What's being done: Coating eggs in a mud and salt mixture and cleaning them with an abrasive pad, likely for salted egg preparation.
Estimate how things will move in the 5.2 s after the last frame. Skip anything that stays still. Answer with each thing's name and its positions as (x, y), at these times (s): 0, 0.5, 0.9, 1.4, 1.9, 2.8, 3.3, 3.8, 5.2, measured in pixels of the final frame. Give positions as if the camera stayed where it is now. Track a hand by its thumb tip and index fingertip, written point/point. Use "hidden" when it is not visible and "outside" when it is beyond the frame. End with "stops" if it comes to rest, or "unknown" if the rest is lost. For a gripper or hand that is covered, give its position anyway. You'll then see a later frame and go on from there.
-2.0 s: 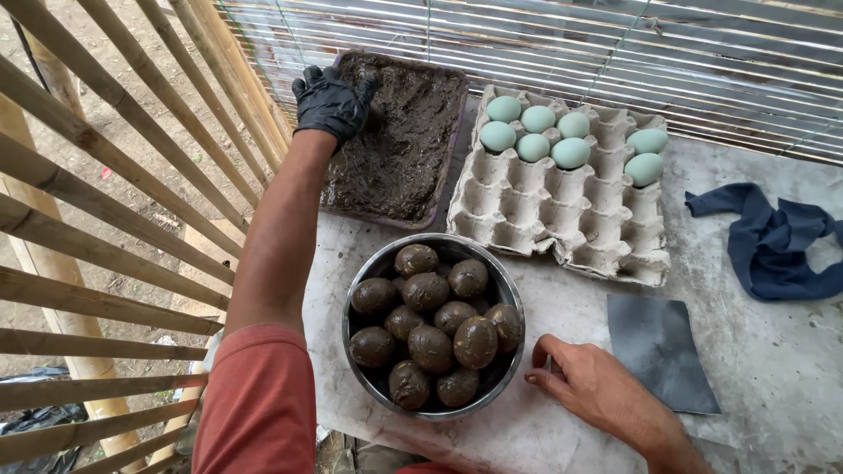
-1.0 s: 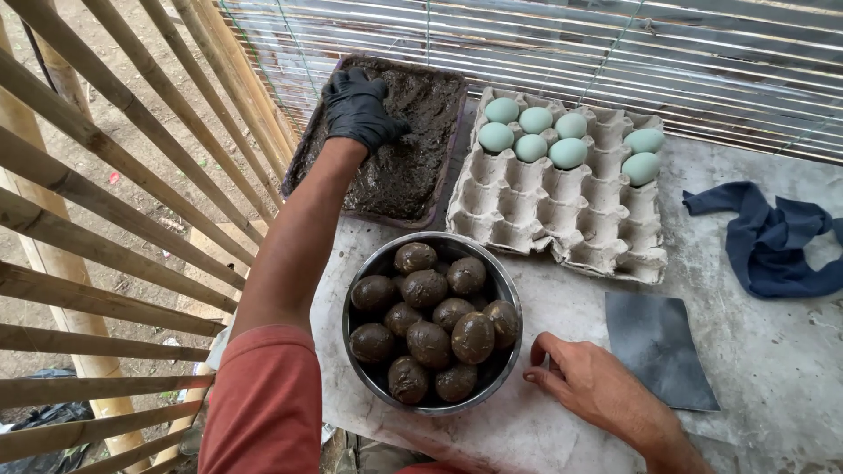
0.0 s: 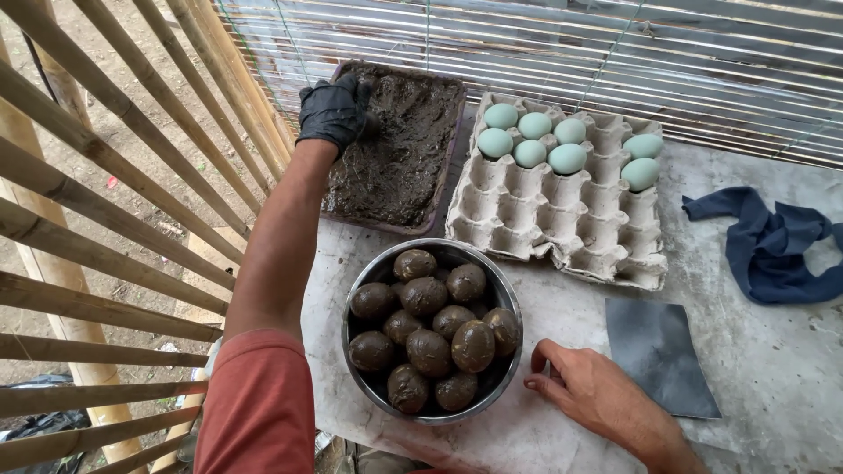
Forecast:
mud-coated egg: (367, 125) (379, 141) (382, 142) (370, 146) (359, 150) (375, 140) (380, 147) hidden (365, 358)
left hand: (370, 83)/(364, 88) (383, 79)/(371, 113) (403, 103)/(396, 121) (415, 151)/(397, 137) (368, 132)/(351, 105) (382, 139)/(385, 118) (375, 144)/(382, 141) (387, 149)/(378, 139) (397, 350)/(385, 312)

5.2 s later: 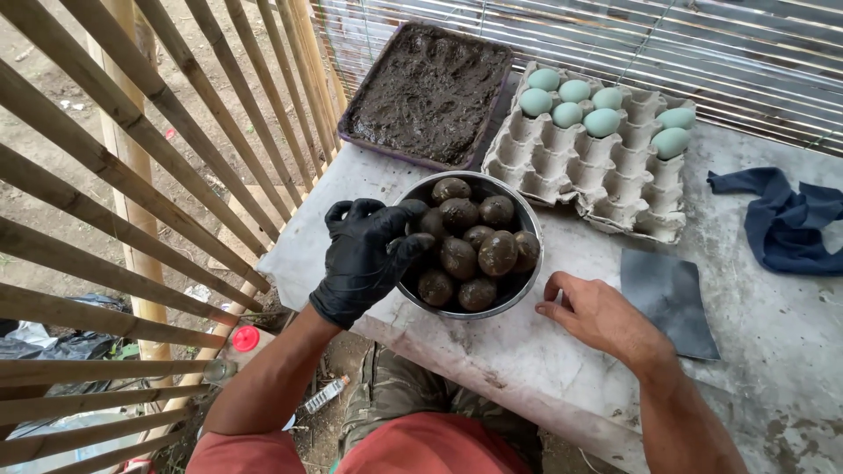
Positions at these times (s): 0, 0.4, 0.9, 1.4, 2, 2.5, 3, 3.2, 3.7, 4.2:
mud-coated egg: (399, 246) (426, 233) stops
left hand: (428, 240)/(421, 211) (396, 235)/(413, 209) (229, 238)/(303, 168) (185, 247)/(236, 168) (188, 238)/(237, 158) (87, 275)/(139, 214) (108, 271)/(156, 199) (115, 270)/(160, 199) (125, 266)/(171, 192) (139, 251)/(188, 175)
right hand: (541, 308)/(547, 303) (542, 308)/(548, 305) (541, 306)/(546, 304) (542, 306)/(549, 305) (541, 306)/(546, 306) (774, 234)/(651, 189) (797, 248)/(657, 193) (796, 251)/(657, 194) (786, 249)/(655, 193) (778, 248)/(655, 195)

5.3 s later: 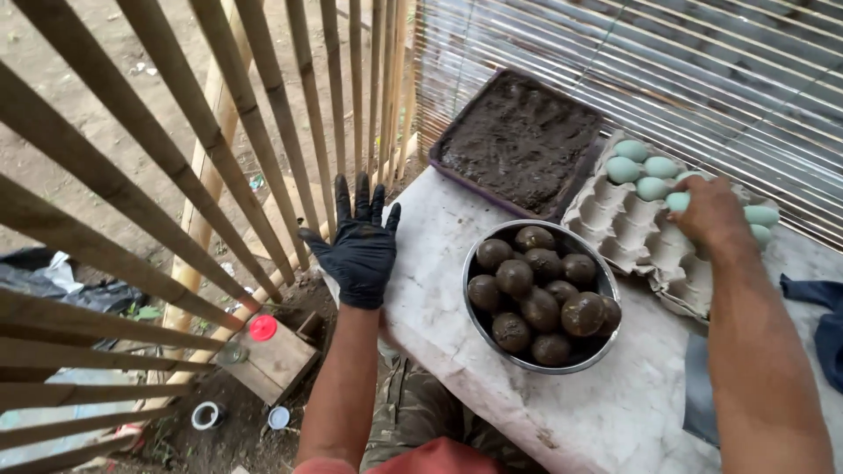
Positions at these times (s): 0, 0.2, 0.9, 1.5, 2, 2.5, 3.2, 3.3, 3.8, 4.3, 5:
pale blue duck egg: (681, 201) (682, 203) (739, 266) (734, 294) (704, 192) (683, 204) (680, 205) (680, 205) (680, 205) (680, 203) (750, 217)
gray abrasive pad: (705, 391) (705, 391) (705, 391) (705, 391) (705, 391) (705, 391) (730, 398) (729, 393) (726, 380) stops
left hand: (301, 227)/(341, 175) (301, 226)/(343, 174) (308, 232)/(341, 172) (315, 200)/(350, 144) (318, 204)/(356, 161) (331, 197)/(370, 158) (328, 203)/(370, 160) (332, 197)/(372, 159) (329, 194)/(373, 163) (334, 191)/(378, 160) (337, 191)/(379, 161)
right hand: (667, 217)/(676, 192) (670, 217)/(677, 193) (758, 258)/(738, 240) (729, 294)/(742, 270) (677, 197)/(710, 180) (695, 208)/(697, 206) (702, 384)/(765, 355) (700, 383)/(761, 351) (737, 270)/(745, 267) (667, 223)/(680, 196) (770, 200)/(745, 195)

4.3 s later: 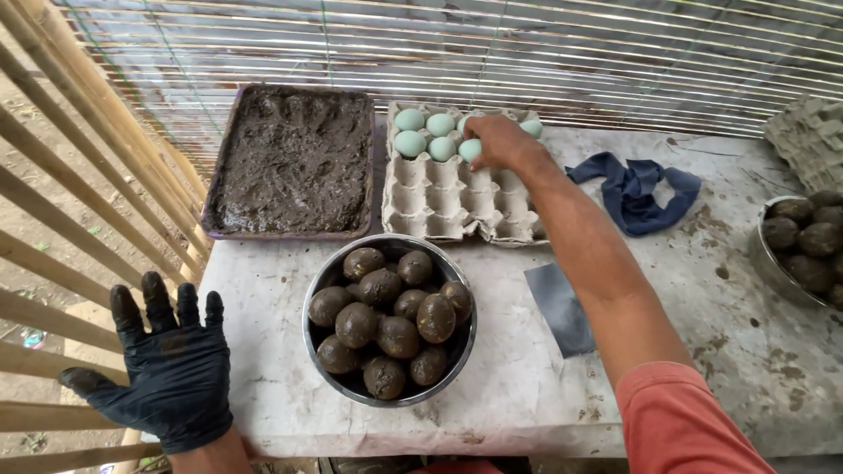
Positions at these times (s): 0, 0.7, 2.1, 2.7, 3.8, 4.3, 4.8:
pale blue duck egg: (472, 150) (521, 146) (638, 179) (481, 157) (291, 260) (259, 255) (280, 246)
left hand: (70, 374)/(120, 293) (70, 375)/(120, 294) (71, 373)/(121, 289) (71, 352)/(122, 252) (160, 252)/(185, 176) (275, 253)/(265, 196) (156, 258)/(196, 181)
right hand: (472, 172)/(469, 144) (527, 127)/(509, 129) (631, 152)/(638, 160) (464, 162)/(468, 161) (272, 301)/(241, 258) (238, 302)/(211, 236) (256, 294)/(248, 237)

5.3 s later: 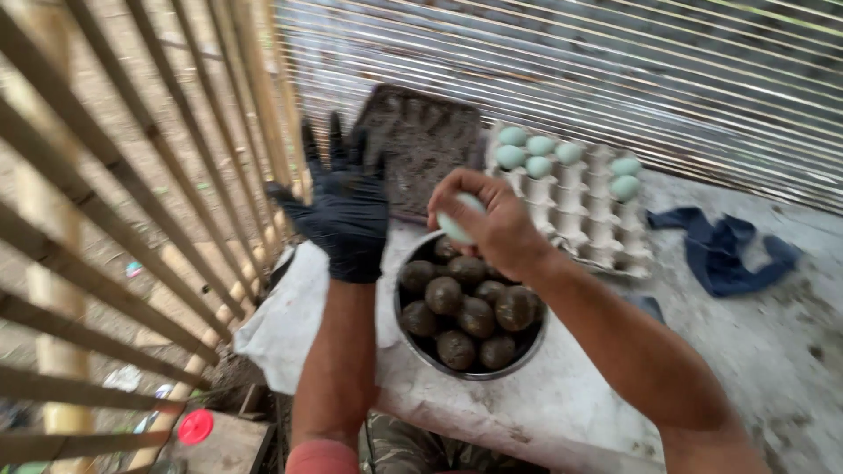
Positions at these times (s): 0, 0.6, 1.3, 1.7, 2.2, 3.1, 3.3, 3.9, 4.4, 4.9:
pale blue duck egg: (461, 217) (564, 190) (560, 198) (560, 198) (562, 199) (592, 187) (586, 188) (548, 200) (410, 239) (447, 233)
left hand: (267, 188)/(303, 124) (248, 177)/(279, 118) (269, 200)/(266, 121) (259, 190)/(272, 108) (273, 177)/(313, 108) (281, 140)/(291, 116) (273, 145)/(285, 115) (292, 184)/(342, 114) (325, 199)/(375, 139) (311, 202)/(386, 132)
right hand: (435, 191)/(434, 202) (557, 203)/(564, 177) (674, 238)/(687, 215) (667, 206)/(688, 195) (557, 213)/(567, 186) (578, 185)/(588, 169) (592, 165)/(583, 178) (557, 212)/(554, 177) (412, 260)/(402, 208) (432, 259)/(449, 205)

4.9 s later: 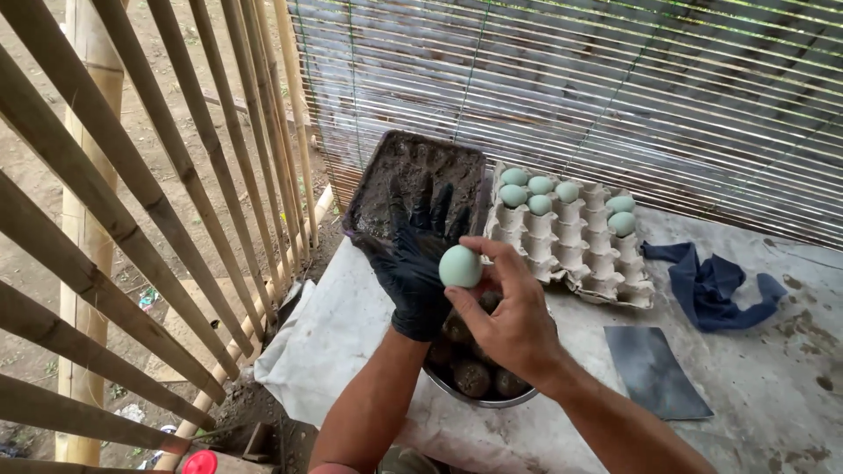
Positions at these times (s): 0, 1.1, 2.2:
pale blue duck egg: (460, 267) (391, 258) (416, 185)
gray abrasive pad: (655, 373) (655, 373) (476, 184)
left hand: (338, 239)/(406, 177) (397, 221)/(423, 200) (366, 162)/(401, 155)
right hand: (450, 290)/(465, 241) (532, 313)/(543, 284) (534, 216)/(484, 160)

